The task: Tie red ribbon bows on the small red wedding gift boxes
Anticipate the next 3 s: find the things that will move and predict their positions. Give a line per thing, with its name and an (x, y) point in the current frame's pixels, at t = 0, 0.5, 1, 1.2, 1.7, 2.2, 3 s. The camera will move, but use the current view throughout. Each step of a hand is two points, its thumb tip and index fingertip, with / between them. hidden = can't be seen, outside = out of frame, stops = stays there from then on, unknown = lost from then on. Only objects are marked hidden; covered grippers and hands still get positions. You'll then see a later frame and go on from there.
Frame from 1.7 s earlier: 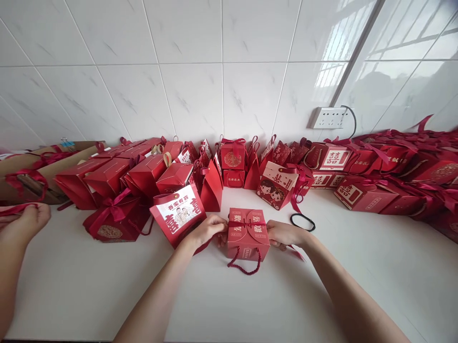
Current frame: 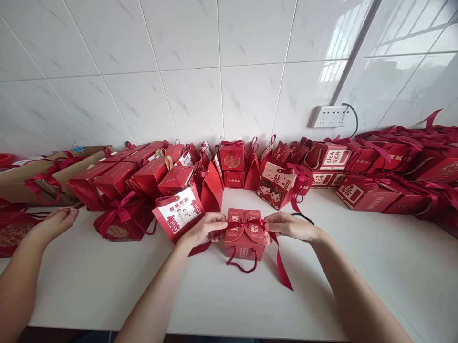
left hand: (229, 225)/(222, 231) (229, 227)/(224, 234) (228, 226)/(221, 235) (229, 227)/(225, 236) (230, 227)/(227, 239) (233, 235)/(226, 242) (229, 226)/(220, 233)

